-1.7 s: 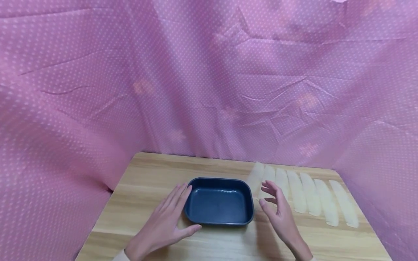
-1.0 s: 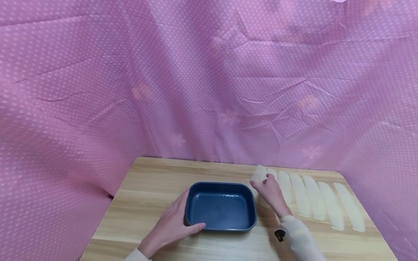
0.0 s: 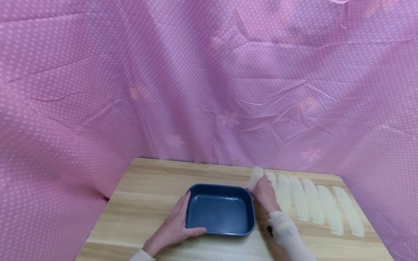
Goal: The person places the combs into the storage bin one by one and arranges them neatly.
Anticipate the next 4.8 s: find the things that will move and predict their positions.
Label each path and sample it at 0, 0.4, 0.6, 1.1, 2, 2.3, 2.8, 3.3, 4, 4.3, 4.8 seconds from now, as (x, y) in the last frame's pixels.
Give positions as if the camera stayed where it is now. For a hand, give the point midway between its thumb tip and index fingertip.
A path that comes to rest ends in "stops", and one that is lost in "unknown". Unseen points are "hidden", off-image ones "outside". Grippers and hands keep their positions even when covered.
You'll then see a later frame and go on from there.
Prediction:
translucent cream comb: (254, 183) (254, 183) (255, 183) (257, 186) (251, 179) (244, 182) (231, 194) (224, 206) (221, 218) stops
right hand: (252, 185) (254, 185) (255, 184) (259, 184) (256, 179) (250, 182) (237, 190) (228, 200) (223, 210) (222, 214) (221, 214)

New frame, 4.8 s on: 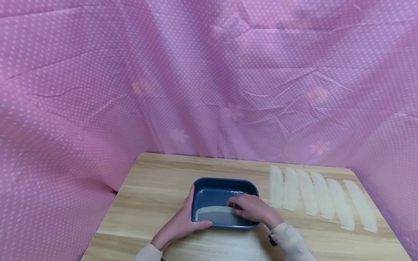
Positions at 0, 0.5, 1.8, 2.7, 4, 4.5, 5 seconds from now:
translucent cream comb: (276, 186) (276, 186) (276, 186) (271, 184) (268, 185) (268, 183) (265, 178)
right hand: (226, 209) (225, 205) (247, 179) (270, 185) (272, 186) (272, 183) (271, 181)

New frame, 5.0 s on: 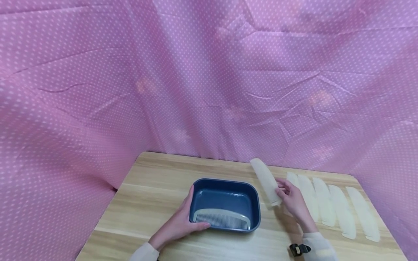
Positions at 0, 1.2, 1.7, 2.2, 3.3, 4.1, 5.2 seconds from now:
translucent cream comb: (266, 181) (238, 199) (229, 209) (227, 216) (224, 220) stops
right hand: (272, 184) (249, 196) (239, 204) (235, 207) (232, 214) (231, 201) (271, 186)

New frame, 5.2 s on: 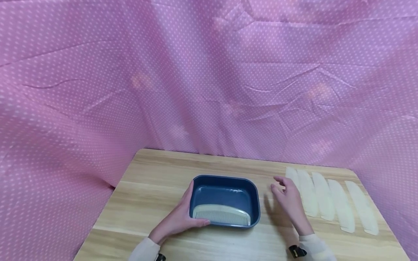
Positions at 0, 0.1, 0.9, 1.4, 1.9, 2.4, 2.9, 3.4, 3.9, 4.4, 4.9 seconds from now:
translucent cream comb: (293, 180) (293, 180) (292, 185) (289, 186) (283, 183) (280, 185) (271, 178) (251, 179) (234, 193) (223, 207) (222, 213)
right hand: (270, 181) (273, 181) (285, 189) (286, 188) (283, 187) (281, 186) (276, 181) (261, 183) (246, 192) (234, 200) (232, 205)

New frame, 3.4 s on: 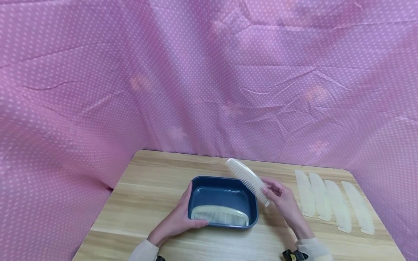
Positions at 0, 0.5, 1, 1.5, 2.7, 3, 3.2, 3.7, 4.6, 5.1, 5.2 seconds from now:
translucent cream comb: (250, 181) (232, 194) (222, 208) (221, 214) stops
right hand: (259, 184) (244, 193) (232, 201) (230, 206) (232, 202) (244, 190) (257, 184) (286, 183) (302, 192) (305, 195) (305, 195)

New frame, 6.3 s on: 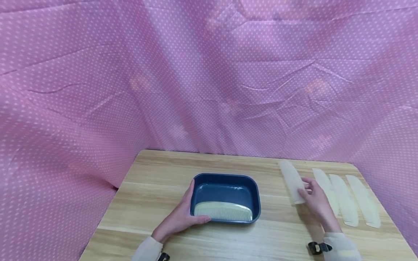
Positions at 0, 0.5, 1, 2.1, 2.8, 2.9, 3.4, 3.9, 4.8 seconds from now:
translucent cream comb: (293, 182) (282, 175) (269, 176) (235, 194) (224, 207) stops
right hand: (297, 182) (289, 179) (278, 179) (246, 191) (234, 199) (234, 200) (233, 204) (232, 206) (249, 187)

